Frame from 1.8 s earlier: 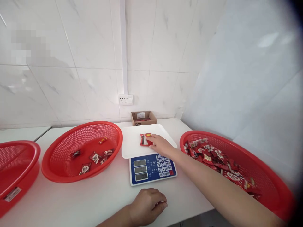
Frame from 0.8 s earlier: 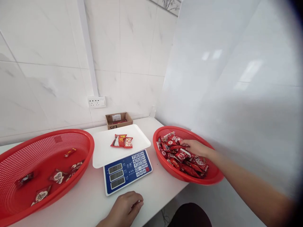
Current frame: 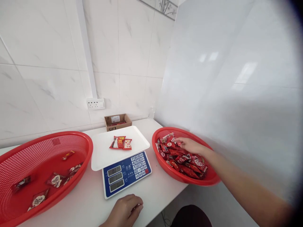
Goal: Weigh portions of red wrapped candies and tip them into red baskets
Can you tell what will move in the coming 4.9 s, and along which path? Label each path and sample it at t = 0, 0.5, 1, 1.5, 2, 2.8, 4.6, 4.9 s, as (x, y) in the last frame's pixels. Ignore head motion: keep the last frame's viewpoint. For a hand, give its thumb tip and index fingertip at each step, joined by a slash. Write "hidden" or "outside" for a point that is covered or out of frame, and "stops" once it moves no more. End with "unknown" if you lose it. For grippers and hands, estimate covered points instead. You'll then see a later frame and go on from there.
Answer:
red candy packet with white circle: hidden hidden hidden hidden (159, 131) (127, 136) stops
red candy packet with white lettering: hidden hidden hidden (176, 144) (152, 138) hidden (132, 145) (132, 145)
left hand: (140, 205)/(143, 208) (139, 205)/(143, 206) (141, 206)/(144, 207) (140, 207)/(144, 206) (140, 209)/(144, 208) (140, 212)/(144, 209) (141, 208)/(145, 210) (141, 208)/(145, 209)
right hand: (179, 145)/(173, 141) (168, 145)/(169, 148) (182, 152)/(181, 148) (181, 147)/(181, 147) (154, 134)/(155, 137) (127, 148)/(125, 140) unknown

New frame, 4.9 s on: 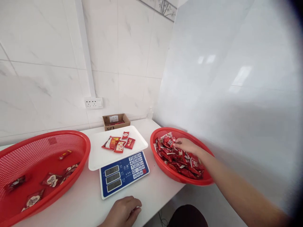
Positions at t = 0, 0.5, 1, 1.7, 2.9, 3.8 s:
small dark red candy: (177, 144) (137, 138) (126, 143) stops
handful of red wrapped candies: (52, 180) (52, 180) (52, 180) (52, 180) (52, 180) (45, 180)
left hand: (139, 208)/(143, 209) (139, 210)/(142, 209) (143, 213)/(143, 212) (136, 205)/(138, 203) (137, 142)/(130, 134) (73, 166)/(69, 160)
right hand: (174, 145)/(175, 146) (135, 137)/(136, 138) (134, 171)/(133, 171) (138, 195)/(138, 201) (141, 192)/(142, 199) (141, 193)/(142, 198)

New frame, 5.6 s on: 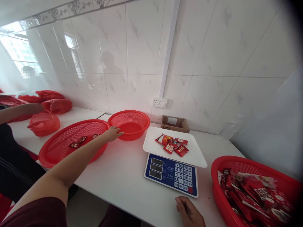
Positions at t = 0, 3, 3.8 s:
left hand: (123, 133)/(123, 131) (140, 121)/(139, 117) (191, 156)/(191, 143)

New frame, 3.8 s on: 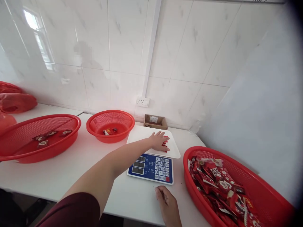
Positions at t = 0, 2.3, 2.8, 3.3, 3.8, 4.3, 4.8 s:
large red and yellow snack packet: hidden hidden hidden hidden (225, 179) (212, 160) (154, 137)
small red and white candy packet: hidden hidden hidden hidden hidden (234, 160) (180, 143)
left hand: (169, 150)/(168, 139) (105, 138)/(112, 131) (152, 197)/(157, 204) (150, 193)/(153, 197) (150, 194)/(153, 199) stops

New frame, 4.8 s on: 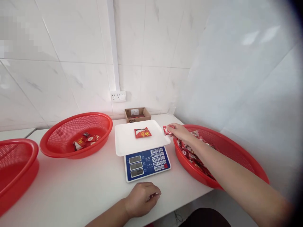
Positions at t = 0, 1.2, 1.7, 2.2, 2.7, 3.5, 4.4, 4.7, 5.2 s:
red candy packet with white lettering: hidden hidden (210, 141) (179, 130) (143, 140) stops
small dark red candy: hidden hidden hidden hidden (154, 128) (154, 135) stops
right hand: (165, 127)/(166, 128) (200, 153)/(194, 148) (205, 140)/(207, 141) (178, 131)/(178, 131) (152, 130)/(152, 131) (154, 138)/(152, 137) (198, 166)/(188, 155) (204, 152)/(199, 151) (188, 158)/(190, 156)

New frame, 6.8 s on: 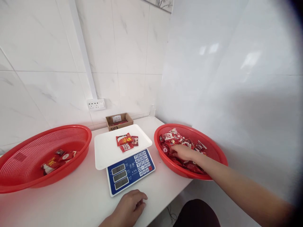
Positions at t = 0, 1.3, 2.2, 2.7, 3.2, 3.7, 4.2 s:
red candy packet with white circle: (166, 150) hidden (130, 140) stops
small red and white candy packet: hidden hidden hidden hidden hidden (187, 145) (144, 139)
right hand: (175, 154)/(171, 154) (130, 143)/(125, 139) (146, 178)/(144, 179) (170, 162)/(166, 161) (188, 155)/(181, 147) (190, 143)/(188, 141) (141, 140)/(138, 137)

